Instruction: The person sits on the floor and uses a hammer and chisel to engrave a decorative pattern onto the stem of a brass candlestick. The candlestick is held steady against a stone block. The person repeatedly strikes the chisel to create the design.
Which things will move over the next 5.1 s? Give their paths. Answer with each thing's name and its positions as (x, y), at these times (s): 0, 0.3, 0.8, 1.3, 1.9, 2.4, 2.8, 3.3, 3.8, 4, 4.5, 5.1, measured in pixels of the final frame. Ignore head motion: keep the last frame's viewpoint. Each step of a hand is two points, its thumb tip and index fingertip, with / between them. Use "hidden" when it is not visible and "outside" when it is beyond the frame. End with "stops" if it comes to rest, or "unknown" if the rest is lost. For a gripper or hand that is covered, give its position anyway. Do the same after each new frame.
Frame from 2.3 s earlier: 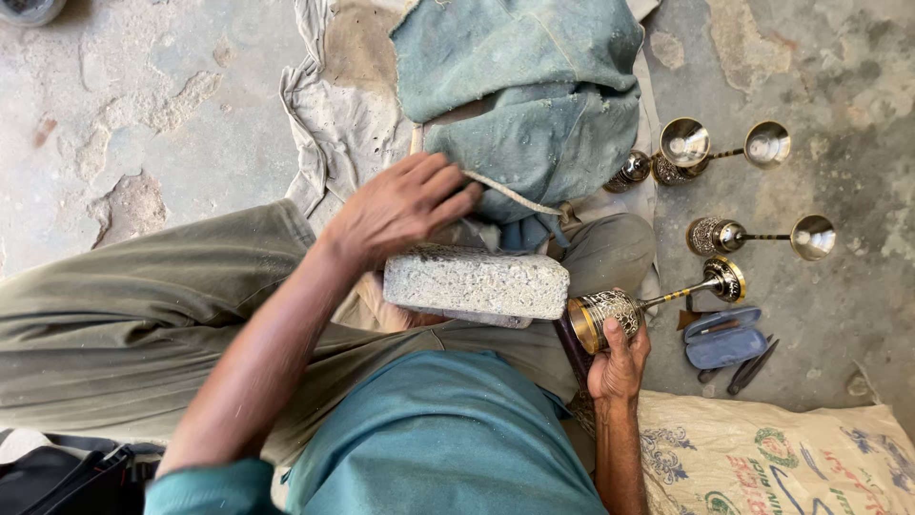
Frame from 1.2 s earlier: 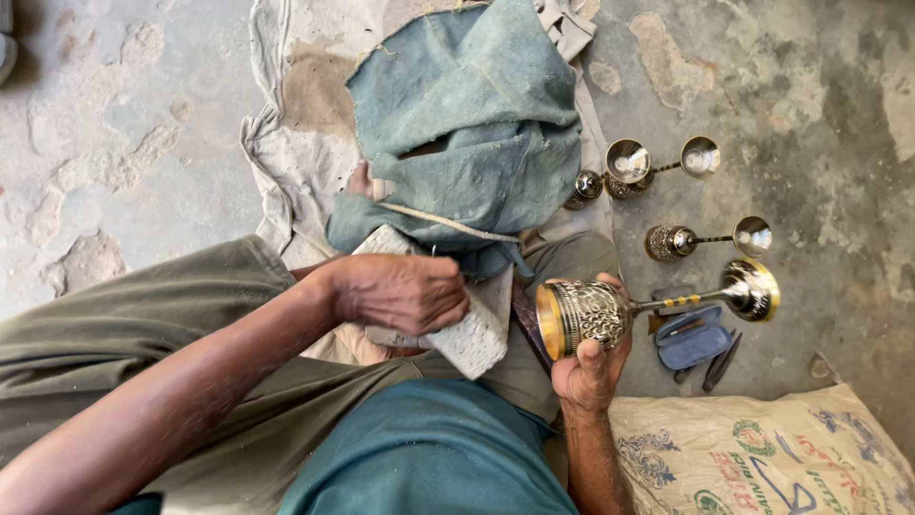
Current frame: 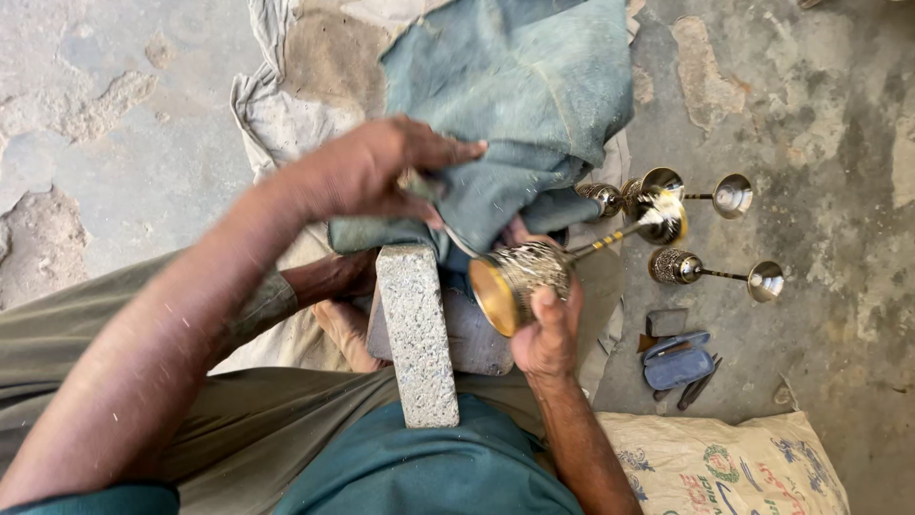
engraved brass goblet-shaped candlestick: (572, 259) (585, 274) (623, 262) (477, 217) (464, 201) (467, 200) (478, 159) stops
blue-green cloth: (508, 117) (518, 132) (516, 152) (516, 152) (490, 142) (496, 161) (520, 131) stops
off-white knotted rope: (450, 235) (450, 235) (442, 248) (457, 263) (476, 281) (481, 281) (498, 219) (489, 170) stops
small metal chisel: hidden hidden hidden hidden hidden hidden (440, 164) (352, 215) (381, 134) (470, 175) (506, 230) (507, 242)
wooden striking stick: (574, 427) (574, 427) (574, 427) (574, 427) (574, 427) (574, 427) (559, 391) (549, 367) (597, 326) (631, 273) (619, 331) (598, 330)
left hand: (438, 222)/(485, 152) (404, 177)/(448, 113) (391, 245)/(382, 225) (463, 296)/(424, 224) (462, 267)/(398, 247) (465, 281)/(414, 217) (438, 174)/(452, 157) (365, 234)/(362, 204) (413, 169)/(408, 150) (454, 213)/(467, 181) (480, 244)/(540, 215) (477, 232)/(538, 229)
right hand: (541, 294)/(529, 233) (551, 320)/(534, 252) (530, 306)/(562, 241) (460, 278)/(479, 209) (513, 191)/(559, 103) (517, 236)/(584, 189) (492, 331)/(492, 311) (538, 375)/(559, 335) (540, 369)/(562, 335) (553, 354)/(588, 299) (553, 363)/(581, 354) (574, 358)/(599, 353)

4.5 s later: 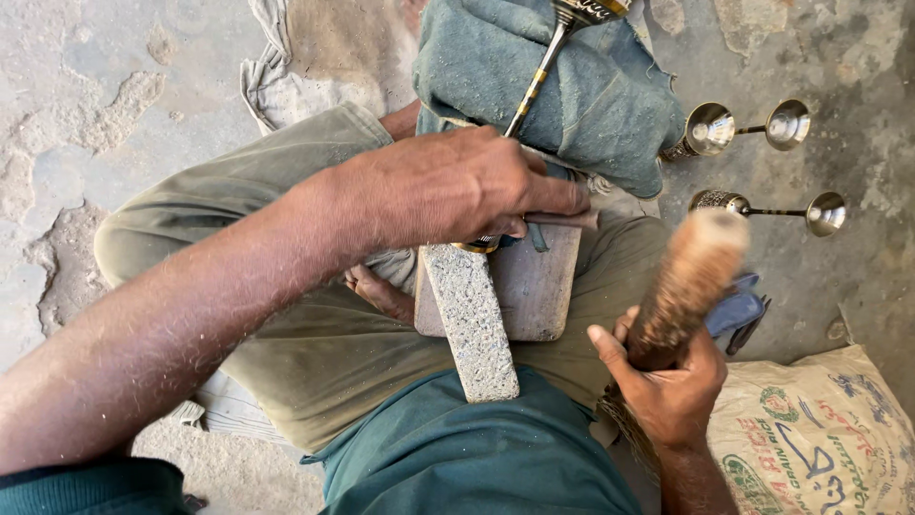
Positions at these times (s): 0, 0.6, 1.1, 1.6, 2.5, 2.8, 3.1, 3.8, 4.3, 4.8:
small metal chisel: (555, 219) (557, 232) (558, 231) (554, 229) (549, 228) (547, 230) (546, 233) (494, 168) (433, 174) hidden
wooden striking stick: (669, 303) (645, 300) (769, 331) (673, 306) (709, 311) (648, 301) (677, 306) (692, 353) (635, 215) (594, 176)
left hand: (528, 236)/(591, 201) (523, 223)/(589, 216) (520, 224)/(581, 216) (532, 239)/(595, 214) (528, 250)/(594, 215) (520, 249)/(585, 214) (520, 250)/(590, 223) (498, 212)/(487, 178) (463, 204)/(440, 157) (467, 202)/(447, 174)
right hand: (600, 335)/(628, 325) (621, 328)/(647, 323) (621, 354)/(679, 308) (616, 339)/(652, 328) (623, 336)/(656, 324) (618, 340)/(649, 328) (621, 334)/(654, 331) (571, 310)/(600, 292) (731, 259)/(748, 193) (754, 230)/(728, 142)

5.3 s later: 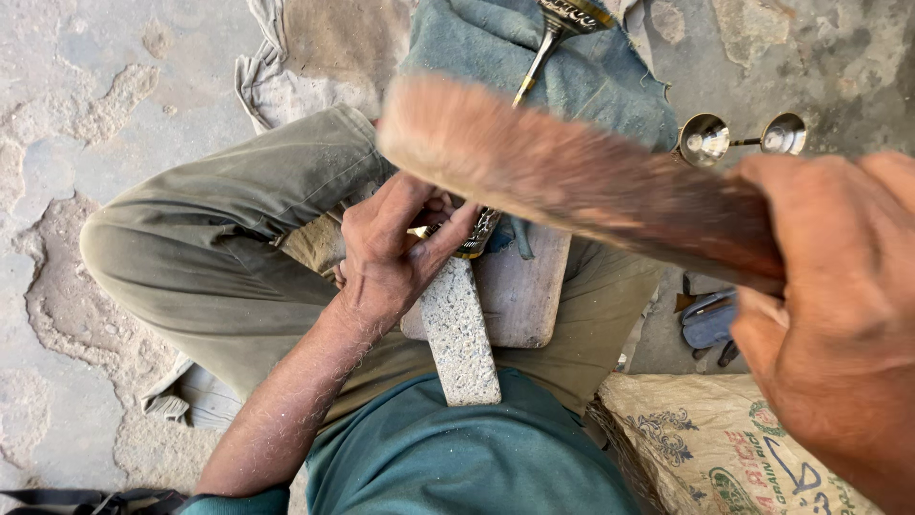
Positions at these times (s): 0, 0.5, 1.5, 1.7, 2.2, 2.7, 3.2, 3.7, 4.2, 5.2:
small metal chisel: hidden hidden hidden (455, 194) (505, 184) (530, 188) (528, 195) (529, 179) (533, 186) (532, 165)
wooden striking stick: (600, 186) (609, 204) (598, 204) (607, 190) (787, 203) (726, 211) (653, 235) (737, 197) (660, 227) (817, 229)
left hand: (471, 210)/(454, 178) (472, 208)/(459, 185) (477, 208)/(453, 201) (479, 208)/(460, 188) (495, 224)/(507, 166) (508, 220)/(538, 170) (503, 225)/(537, 177) (512, 213)/(542, 157) (513, 215)/(548, 162) (517, 207)/(539, 149)
right hand: (755, 275)/(737, 185) (751, 268)/(738, 187) (719, 260)/(729, 190) (709, 246)/(723, 185) (681, 295)/(721, 248) (695, 269)/(724, 234) (683, 288)/(703, 246) (702, 270)/(730, 233) (706, 270)/(727, 230) (713, 256)/(740, 235)

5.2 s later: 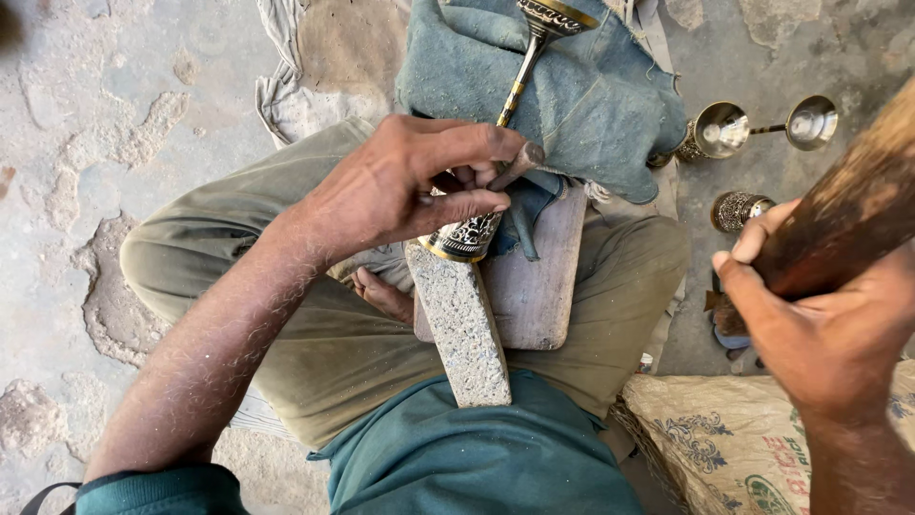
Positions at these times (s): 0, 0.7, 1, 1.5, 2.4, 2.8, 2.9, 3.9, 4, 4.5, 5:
small metal chisel: (513, 169) (512, 177) (516, 167) (498, 142) (494, 142) (497, 142) (496, 142) (502, 157) (499, 154) (488, 134) (500, 133)
wooden striking stick: (836, 217) (712, 156) (689, 157) (692, 142) (681, 122) (677, 123) (690, 103) (684, 138) (710, 106) (768, 101) (864, 167)
left hand: (502, 212)/(518, 152) (504, 211)/(526, 156) (500, 214)/(522, 151) (497, 187)/(476, 142) (497, 189)/(492, 133) (498, 187)/(501, 131) (495, 187)/(504, 130) (497, 201)/(502, 151) (501, 195)/(484, 161) (497, 177)/(470, 142) (509, 178)/(506, 119)
right hand: (721, 252)/(749, 228) (718, 232)/(738, 182) (715, 248)/(719, 197) (736, 225)/(762, 159) (732, 207)/(744, 171) (726, 211)/(739, 173) (723, 206)/(746, 167) (734, 225)/(749, 182) (733, 209)/(754, 159) (752, 198)/(787, 127) (737, 219)/(766, 187)

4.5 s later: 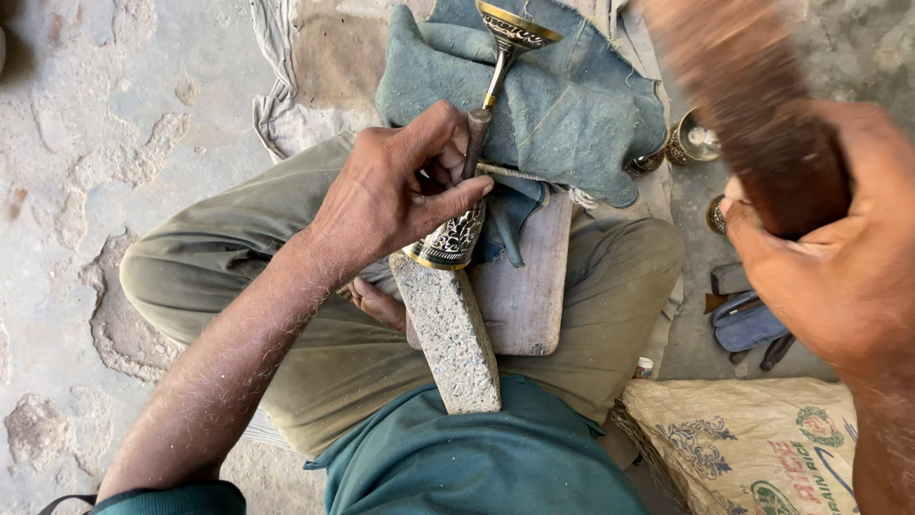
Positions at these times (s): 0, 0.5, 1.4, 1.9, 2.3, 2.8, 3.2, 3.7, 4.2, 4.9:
small metal chisel: (473, 146) (484, 146) (541, 187) (530, 173) (535, 177) (538, 178) (539, 180) (537, 179) (511, 159) (490, 172)
wooden striking stick: (746, 107) (844, 171) (680, 241) (719, 218) (670, 221) (682, 231) (671, 226) (710, 221) (788, 211) (704, 173)
left hand: (484, 188)/(456, 154) (494, 188)/(488, 132) (519, 214)/(564, 159) (512, 212)/(540, 158) (518, 209)/(539, 158) (518, 213)/(542, 165) (519, 212)/(544, 163) (517, 213)/(553, 163) (498, 203)/(504, 160) (489, 208)/(488, 162)
right hand: (736, 203)/(767, 133) (721, 224)/(747, 193) (640, 303)/(670, 286) (661, 288)/(696, 262) (657, 293)/(694, 267) (638, 304)/(676, 282) (650, 305)/(682, 274) (654, 298)/(692, 276) (663, 297)/(687, 274) (692, 266)/(709, 181)

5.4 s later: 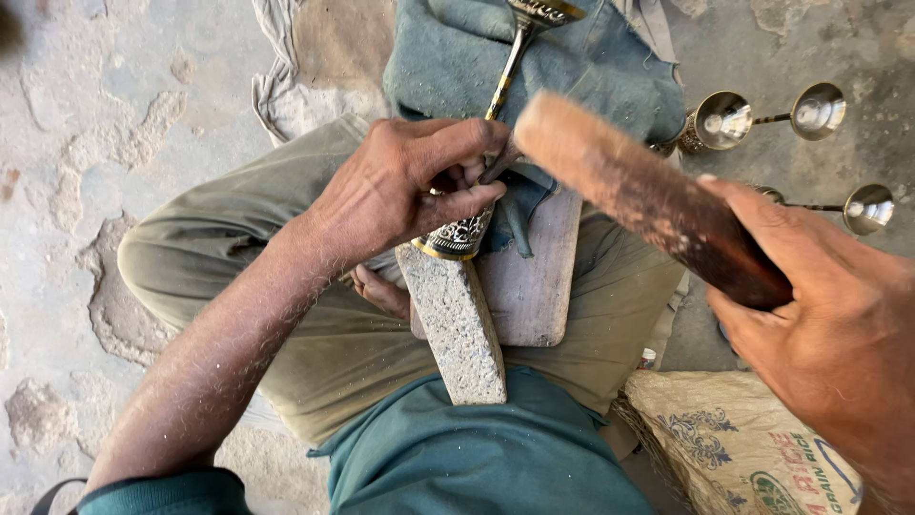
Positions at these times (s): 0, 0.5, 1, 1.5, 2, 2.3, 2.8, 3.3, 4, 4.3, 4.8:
engraved brass goblet-shaped candlestick: (490, 117) (490, 117) (490, 117) (490, 117) (490, 117) (490, 117) (491, 149) (469, 156) stops
small metal chisel: (497, 166) (505, 164) (505, 171) (499, 185) (480, 177) (417, 217) (413, 189) (403, 174) (408, 189) stops
wooden striking stick: (661, 206) (724, 164) (670, 212) (659, 212) (642, 196) (529, 171) (483, 172) (666, 176) (531, 130) (499, 147) (536, 78)
left hand: (498, 199)/(506, 148) (497, 204)/(509, 148) (496, 205)/(511, 151) (488, 214)/(495, 175) (476, 211)/(475, 175) (414, 242)/(412, 210) (422, 221)/(418, 173) (433, 207)/(391, 193) (440, 216)/(393, 168) (441, 218)/(396, 169) (443, 221)/(400, 163)
right hand: (699, 270)/(731, 178) (698, 270)/(734, 178) (701, 280)/(734, 196) (703, 270)/(722, 178) (704, 257)/(709, 199) (518, 287)/(536, 225) (465, 251)/(515, 208) (567, 277)/(588, 265) (710, 181)/(674, 108) (682, 200)/(634, 85) (735, 215)/(651, 81)

